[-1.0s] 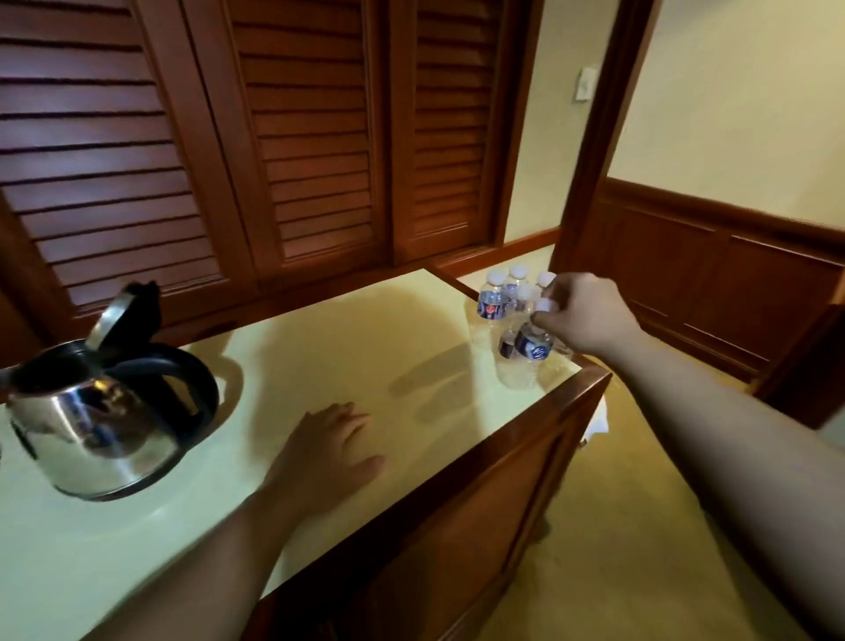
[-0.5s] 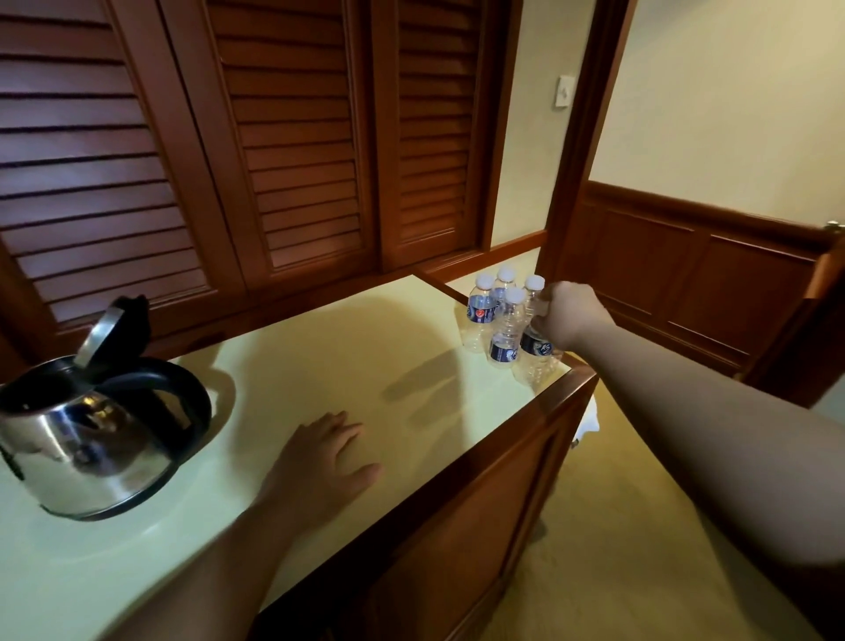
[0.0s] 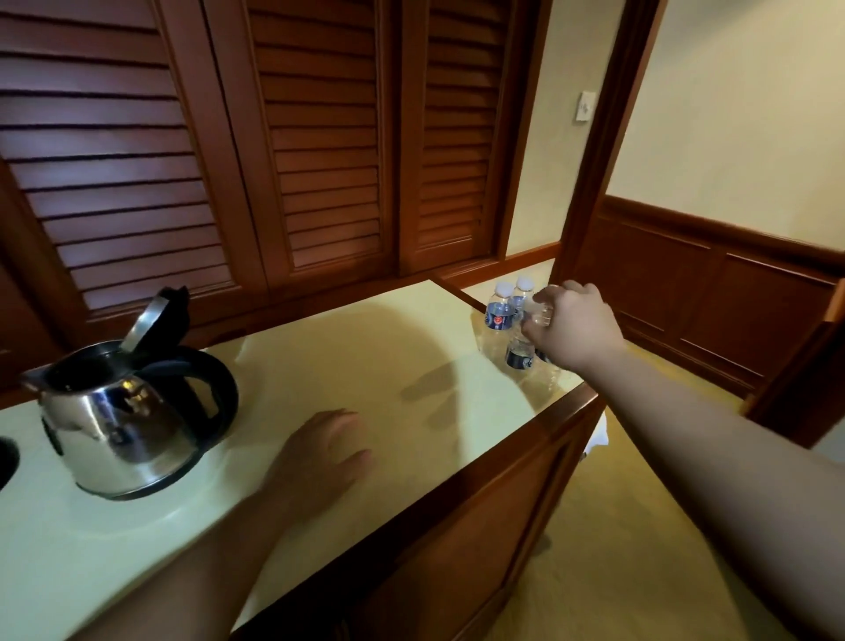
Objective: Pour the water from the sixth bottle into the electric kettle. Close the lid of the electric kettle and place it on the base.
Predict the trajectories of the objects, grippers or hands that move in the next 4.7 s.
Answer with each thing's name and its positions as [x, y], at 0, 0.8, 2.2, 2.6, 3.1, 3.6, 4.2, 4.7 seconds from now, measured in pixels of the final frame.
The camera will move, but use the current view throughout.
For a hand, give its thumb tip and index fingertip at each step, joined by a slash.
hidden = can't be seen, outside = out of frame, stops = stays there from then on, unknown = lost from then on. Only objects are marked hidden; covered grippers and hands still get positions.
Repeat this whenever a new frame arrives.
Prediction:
steel electric kettle with black lid and handle: [121, 420] [121, 420] [97, 405] outside outside outside outside outside
round black kettle base: [4, 461] [4, 461] [4, 461] [4, 461] [4, 461] [4, 461] [4, 461] outside
left hand: [372, 450]/[358, 411] [114, 442]/[31, 413] [117, 452]/[60, 398] outside outside outside outside outside
right hand: [524, 320]/[539, 298] [143, 363]/[184, 317] [145, 414]/[180, 338] outside/[38, 337] outside/[6, 367] outside/[13, 360] outside/[7, 376] outside

